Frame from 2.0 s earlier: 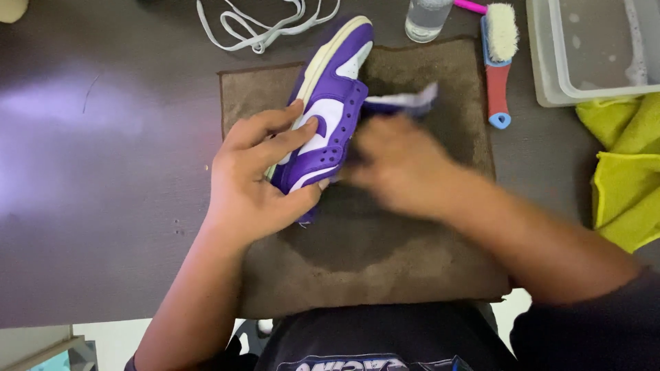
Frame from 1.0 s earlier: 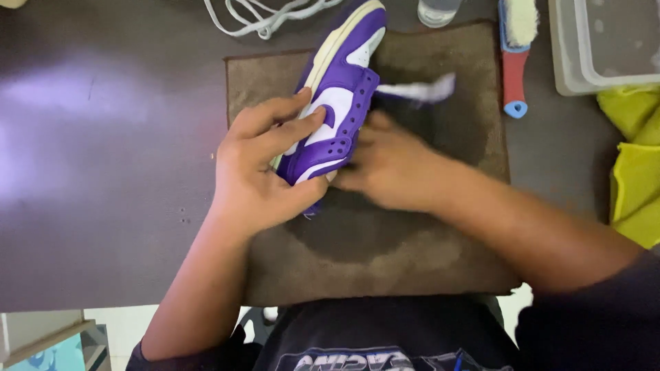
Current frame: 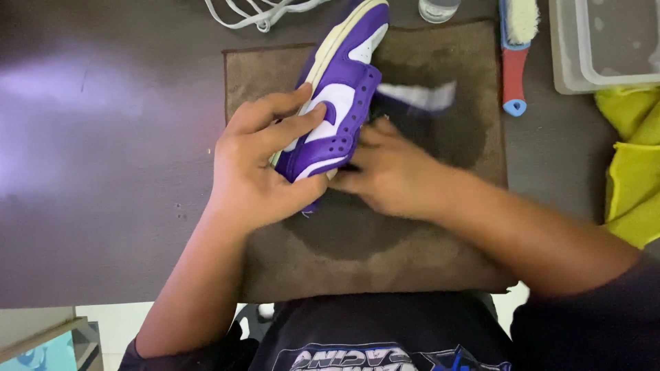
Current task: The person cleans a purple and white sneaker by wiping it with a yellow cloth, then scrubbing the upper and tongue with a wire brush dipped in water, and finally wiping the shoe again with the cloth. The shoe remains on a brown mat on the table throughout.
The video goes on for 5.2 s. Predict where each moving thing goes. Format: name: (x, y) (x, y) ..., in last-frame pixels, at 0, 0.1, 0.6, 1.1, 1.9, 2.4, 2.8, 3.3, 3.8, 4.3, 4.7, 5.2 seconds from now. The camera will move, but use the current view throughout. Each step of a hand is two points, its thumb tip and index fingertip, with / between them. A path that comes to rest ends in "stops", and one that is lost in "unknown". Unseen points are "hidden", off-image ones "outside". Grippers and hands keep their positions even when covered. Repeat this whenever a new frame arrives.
right hand: (352, 182)/(325, 178) (366, 165)/(327, 167) (384, 145)/(352, 150) (359, 169)/(325, 168) (372, 131)/(349, 131) (358, 171)/(327, 171) (345, 182)/(320, 176) (386, 150)/(345, 150) (380, 157)/(353, 149) (355, 160)/(319, 169) (378, 161)/(330, 169) (373, 149)/(353, 150)

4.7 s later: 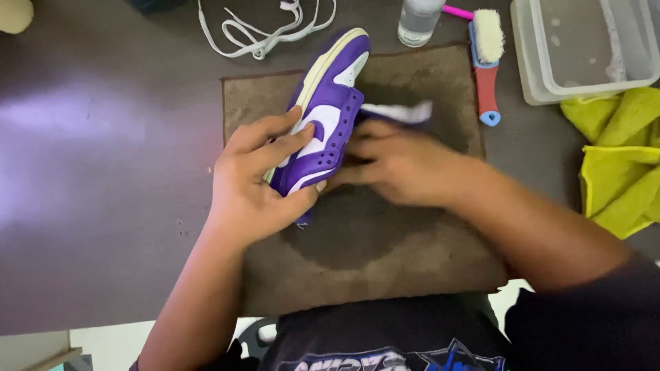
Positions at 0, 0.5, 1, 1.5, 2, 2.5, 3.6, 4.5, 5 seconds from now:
wooden brush with dark bristles: hidden hidden hidden (467, 145) (456, 101) (445, 113) (449, 109) stops
yellow cloth: (620, 157) (620, 157) (620, 157) (620, 157) (620, 157) (620, 157) outside (380, 228) (388, 178)
right hand: (369, 174)/(325, 182) (364, 163)/(345, 164) (339, 185)/(318, 191) (496, 137)/(468, 125) (493, 87)/(476, 85) (475, 108)/(468, 107) (620, 159)/(658, 128) (381, 182)/(367, 176) (322, 195)/(322, 156)

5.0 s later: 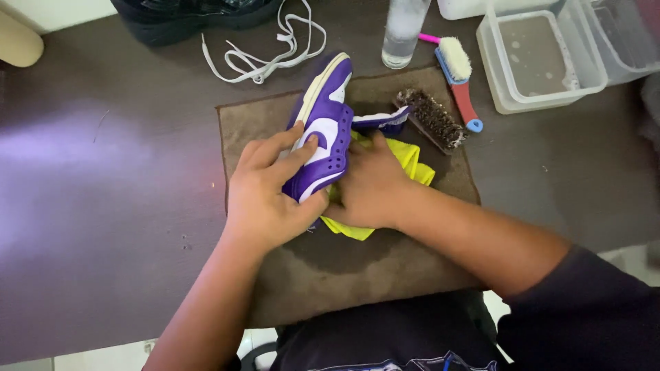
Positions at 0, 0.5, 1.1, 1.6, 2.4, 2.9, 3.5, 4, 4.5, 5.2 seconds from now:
yellow cloth: (382, 180) (384, 178) (381, 195) (388, 172) (387, 177) (395, 167) (380, 193) (394, 158) (392, 171) (389, 203)
left hand: (317, 189)/(316, 143) (324, 187)/(318, 143) (321, 186)/(317, 142) (325, 184)/(318, 142) (320, 183)/(311, 141) (326, 183)/(313, 141) (324, 180)/(316, 142) (329, 181)/(320, 143) (324, 177)/(318, 142) (324, 178)/(312, 141)
right hand: (321, 202)/(320, 167) (328, 200)/(320, 171) (346, 236)/(350, 224) (338, 201)/(338, 189) (355, 211)/(356, 190) (330, 179)/(312, 156) (345, 240)/(341, 224) (334, 178)/(332, 167) (343, 201)/(326, 172) (364, 248)/(363, 233)

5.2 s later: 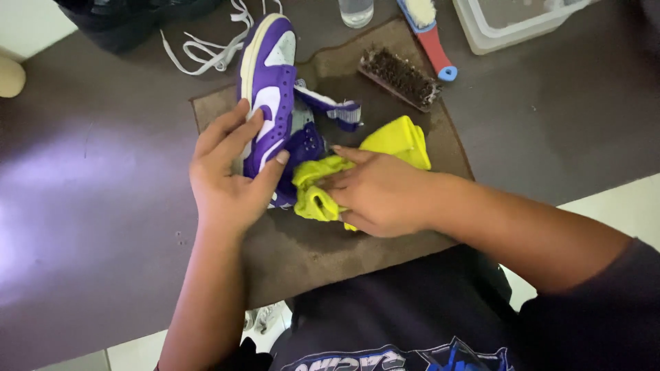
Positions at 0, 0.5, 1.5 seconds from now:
yellow cloth: (361, 170) (545, 102) (622, 56)
left hand: (281, 153)/(260, 117) (291, 157)/(267, 117) (296, 170)/(253, 106)
right hand: (342, 220)/(341, 205) (639, 68)/(608, 93) (483, 107)/(505, 75)

